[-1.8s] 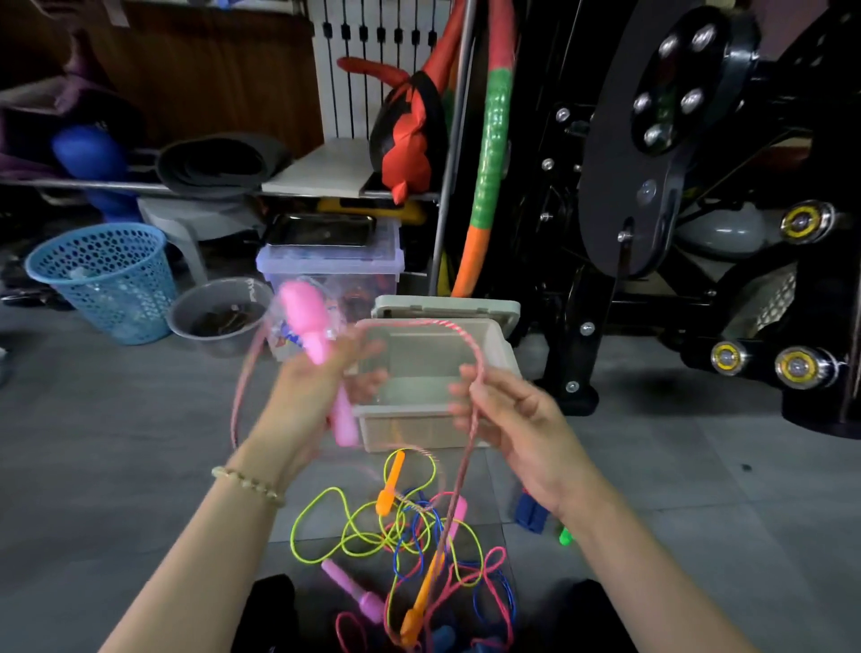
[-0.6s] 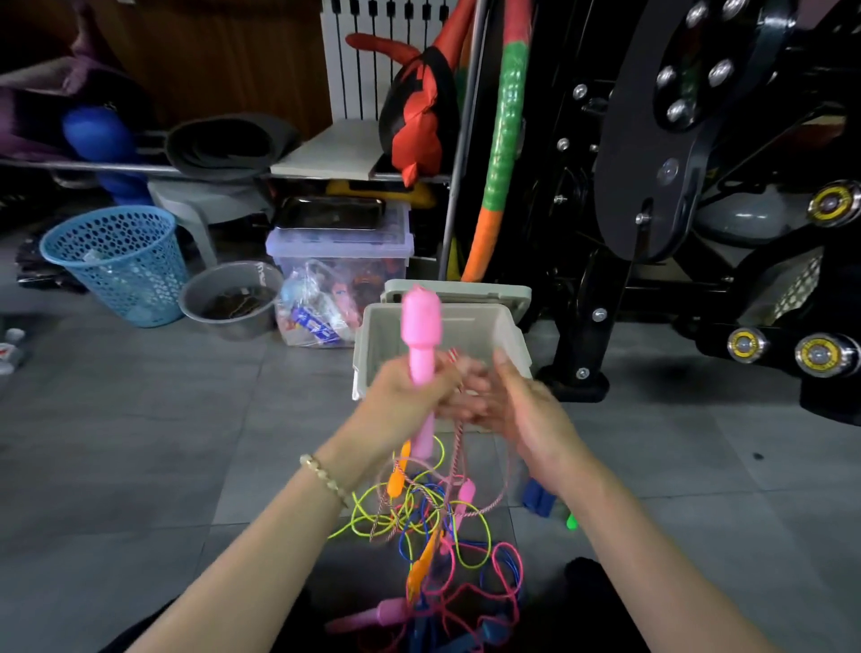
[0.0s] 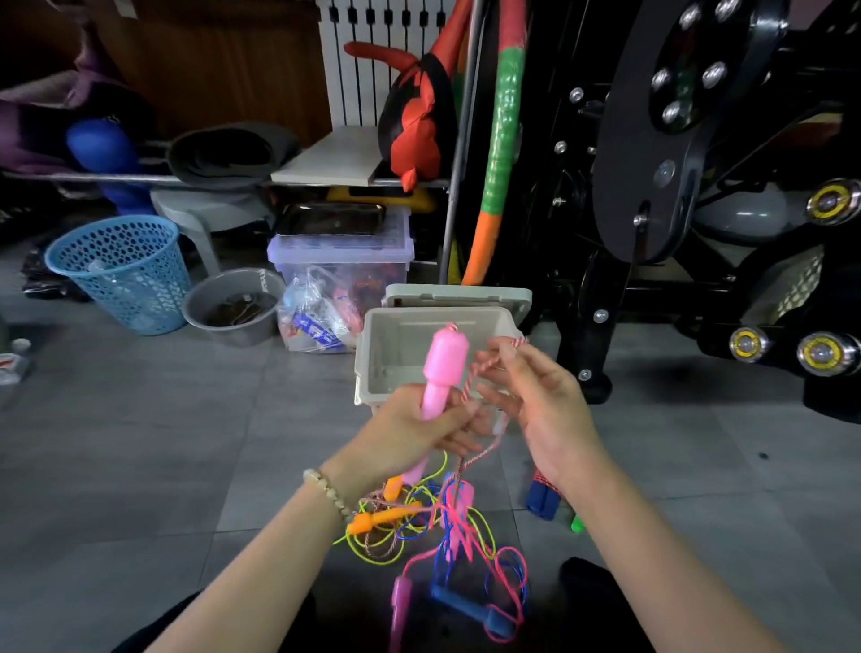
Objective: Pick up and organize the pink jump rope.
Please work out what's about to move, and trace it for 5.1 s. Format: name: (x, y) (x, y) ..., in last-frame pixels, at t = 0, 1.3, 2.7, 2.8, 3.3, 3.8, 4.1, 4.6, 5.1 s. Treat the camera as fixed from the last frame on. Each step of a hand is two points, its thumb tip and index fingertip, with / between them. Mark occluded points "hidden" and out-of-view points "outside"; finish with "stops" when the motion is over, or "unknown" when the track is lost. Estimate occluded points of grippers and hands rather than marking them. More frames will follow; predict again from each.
pink jump rope with striped cord: (439, 393) (472, 442) (486, 410) (484, 413) (490, 404) (492, 401) (491, 363) outside hidden
left hand: (476, 406)/(483, 418) (502, 441)/(507, 450) (500, 438)/(486, 422) (503, 449)/(489, 405) (496, 435)/(505, 446) (503, 431)/(509, 448) (504, 400)/(502, 424) outside outside
right hand: (499, 349)/(479, 346) (492, 347)/(474, 356) (491, 355)/(494, 335) (493, 357)/(493, 336) (500, 348)/(503, 325) (507, 348)/(507, 325) (553, 312)/(498, 301) (547, 125)/(526, 160) unknown

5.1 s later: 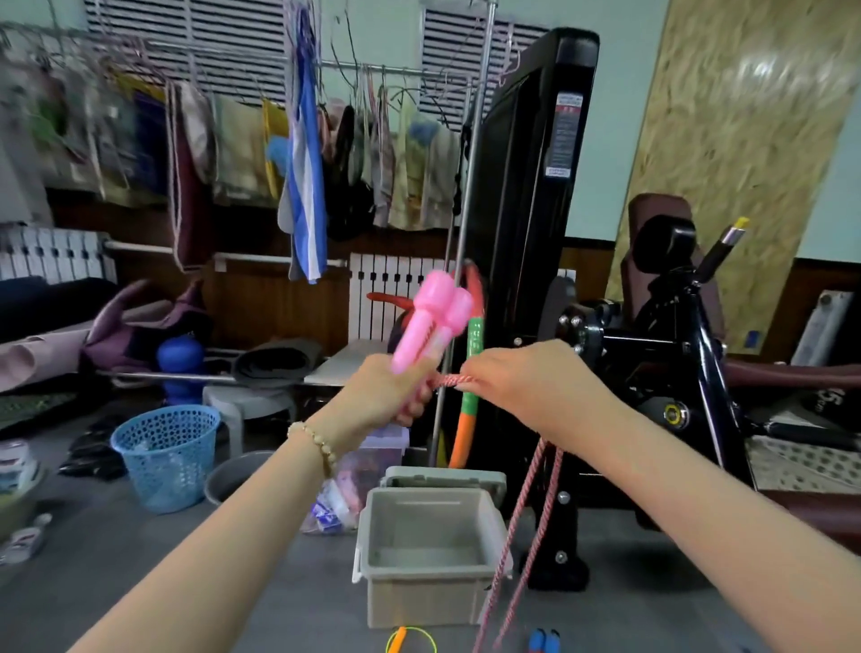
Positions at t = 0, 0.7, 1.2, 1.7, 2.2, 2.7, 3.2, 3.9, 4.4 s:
pink jump rope with striped cord: (428, 334) (485, 492) (454, 473) (475, 488) (449, 457) (438, 477) (452, 512) (461, 562) (447, 535)
left hand: (437, 356)/(438, 381) (481, 501)/(426, 509) (455, 462)/(433, 520) (467, 469)/(459, 534) (450, 458)/(441, 499) (444, 478)/(429, 494) (467, 524)/(448, 514) (459, 565)/(429, 562) (451, 518)/(419, 549)
right hand: (462, 378)/(481, 385) (447, 474)/(492, 467) (461, 463)/(455, 425) (447, 528)/(436, 510) (433, 489)/(432, 479) (457, 480)/(444, 474) (452, 482)/(443, 480) (432, 531)/(457, 529) (433, 496)/(433, 489)

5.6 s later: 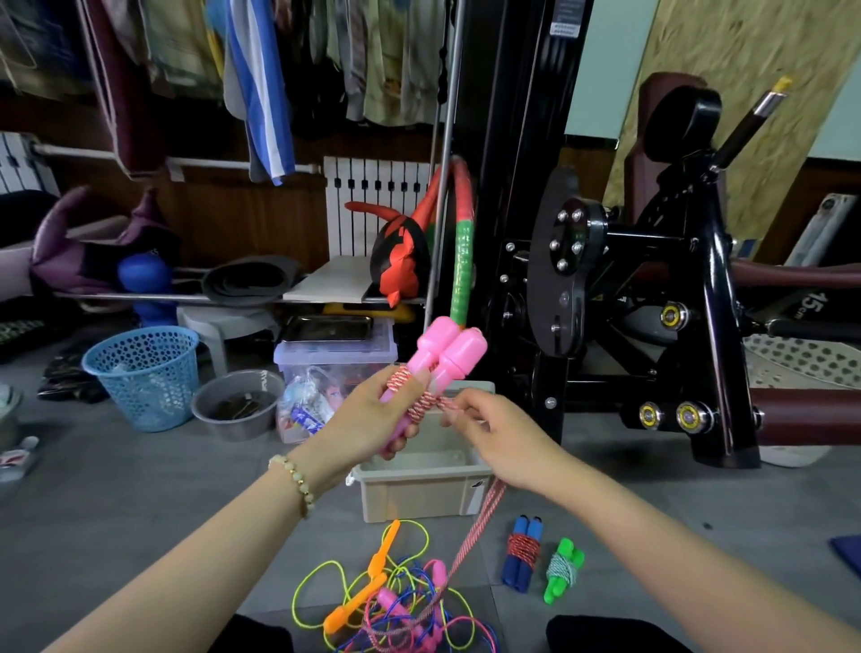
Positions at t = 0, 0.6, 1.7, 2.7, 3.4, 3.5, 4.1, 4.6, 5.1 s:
pink jump rope with striped cord: (425, 378) (436, 373) (448, 430) (422, 410) (437, 409) (442, 407) (434, 431) (464, 470) (429, 428)
left hand: (429, 367)/(428, 393) (436, 372)/(419, 382) (466, 415)/(420, 444) (437, 392)/(429, 417) (451, 372)/(443, 401) (475, 418)/(445, 414) (460, 440)/(410, 425) (482, 467)/(439, 463) (447, 391)/(429, 460)
right hand: (442, 410)/(437, 423) (446, 379)/(447, 402) (428, 380)/(453, 399) (430, 448)/(419, 429) (454, 397)/(465, 404) (454, 400)/(465, 404) (444, 419)/(473, 402) (448, 427)/(481, 451) (455, 432)/(427, 400)

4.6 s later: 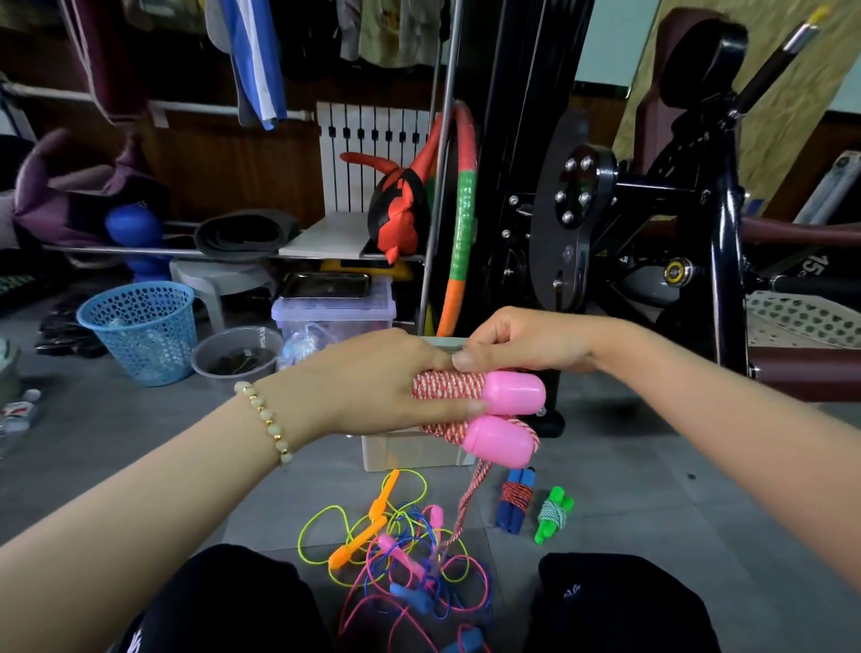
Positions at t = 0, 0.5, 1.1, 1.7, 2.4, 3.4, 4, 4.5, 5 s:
pink jump rope with striped cord: (468, 408) (433, 370) (413, 348) (430, 320) (445, 406) (443, 358) (400, 313) (436, 350) (446, 383)
left hand: (487, 404)/(443, 402) (451, 333)/(433, 400) (419, 312)/(421, 352) (430, 294)/(417, 333) (461, 409)/(423, 399) (459, 313)/(444, 385) (392, 273)/(414, 326) (443, 295)/(441, 355) (455, 392)/(431, 384)
right hand: (453, 367)/(486, 391) (460, 371)/(430, 344) (430, 375)/(422, 370) (454, 291)/(453, 340) (447, 367)/(460, 364) (422, 383)/(420, 360) (446, 341)/(444, 363) (439, 331)/(455, 351) (449, 373)/(444, 364)

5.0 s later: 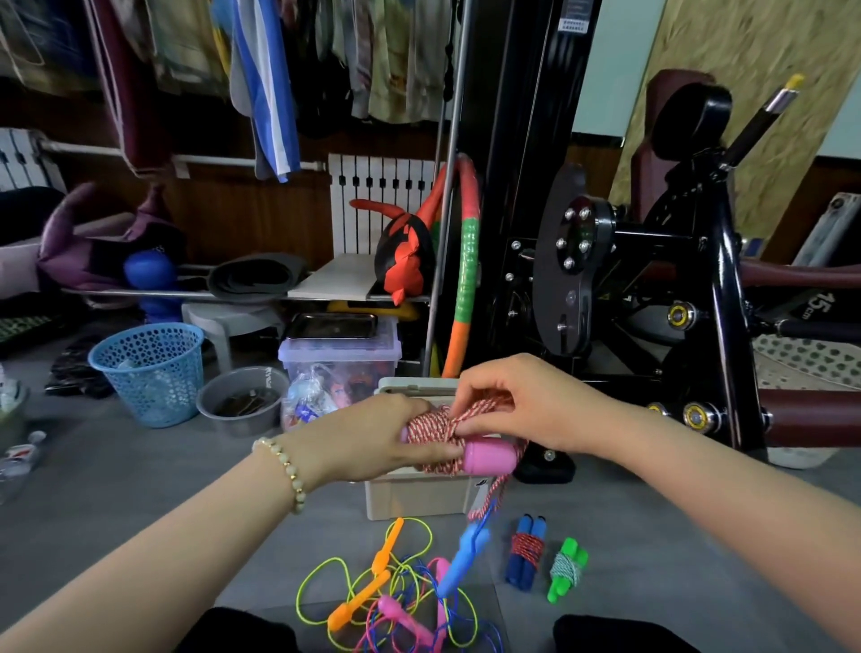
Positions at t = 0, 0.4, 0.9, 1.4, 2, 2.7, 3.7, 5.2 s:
pink jump rope with striped cord: (451, 439) (457, 469) (446, 495) (441, 429) (405, 386) (377, 349) (408, 410) (392, 457)
blue jump rope: (461, 568) (461, 568) (461, 568) (461, 568) (461, 568) (461, 568) (447, 552) (456, 569)
left hand: (460, 448)/(436, 438) (475, 461)/(461, 441) (462, 457)/(411, 499) (436, 386)/(435, 462) (403, 355)/(430, 397) (368, 319)/(394, 378) (449, 426)/(445, 430) (413, 493)/(400, 492)
right hand: (453, 429)/(449, 420) (423, 418)/(467, 425) (414, 435)/(443, 457) (419, 460)/(407, 444) (417, 433)/(413, 409) (437, 489)/(443, 505) (456, 398)/(451, 407) (467, 441)/(445, 457)

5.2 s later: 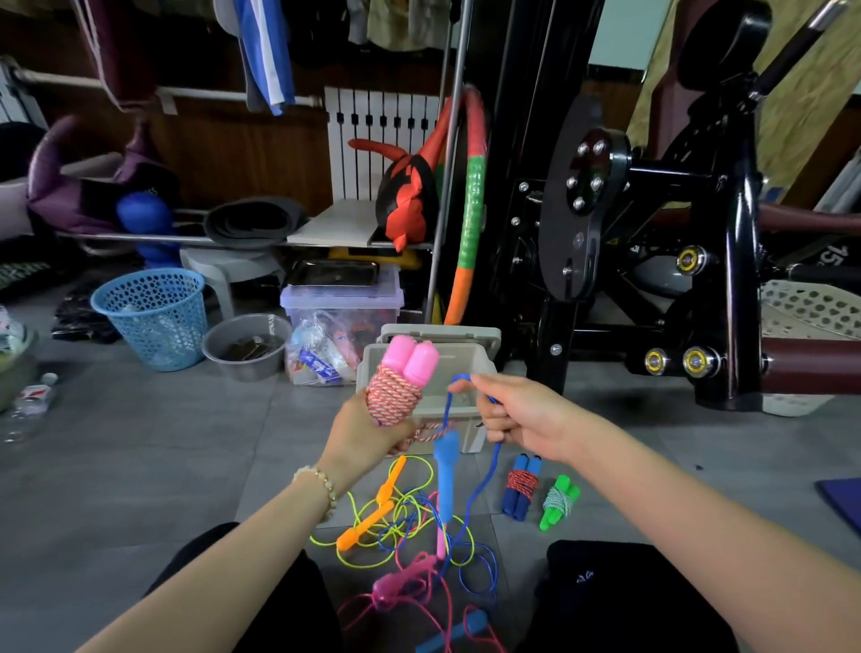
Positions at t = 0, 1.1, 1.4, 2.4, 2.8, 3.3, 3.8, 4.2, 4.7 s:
pink jump rope with striped cord: (396, 390) (426, 340) (411, 319) (434, 357) (471, 385) (443, 381) (460, 386) (455, 392) (447, 356)
blue jump rope: (457, 485) (449, 564) stops
left hand: (416, 424)/(403, 422) (450, 327)/(439, 378) (414, 297)/(438, 339) (447, 402)/(420, 373) (469, 422)/(450, 382) (447, 368)/(422, 403) (447, 356)/(457, 423) (442, 367)/(444, 427) (430, 335)/(438, 385)
right hand: (470, 374)/(448, 389) (435, 353)/(415, 359) (433, 351)/(431, 357) (441, 364)/(449, 363) (439, 378)/(483, 366) (450, 347)/(455, 315) (442, 413)/(423, 410) (434, 421)/(423, 405) (437, 373)/(436, 394)

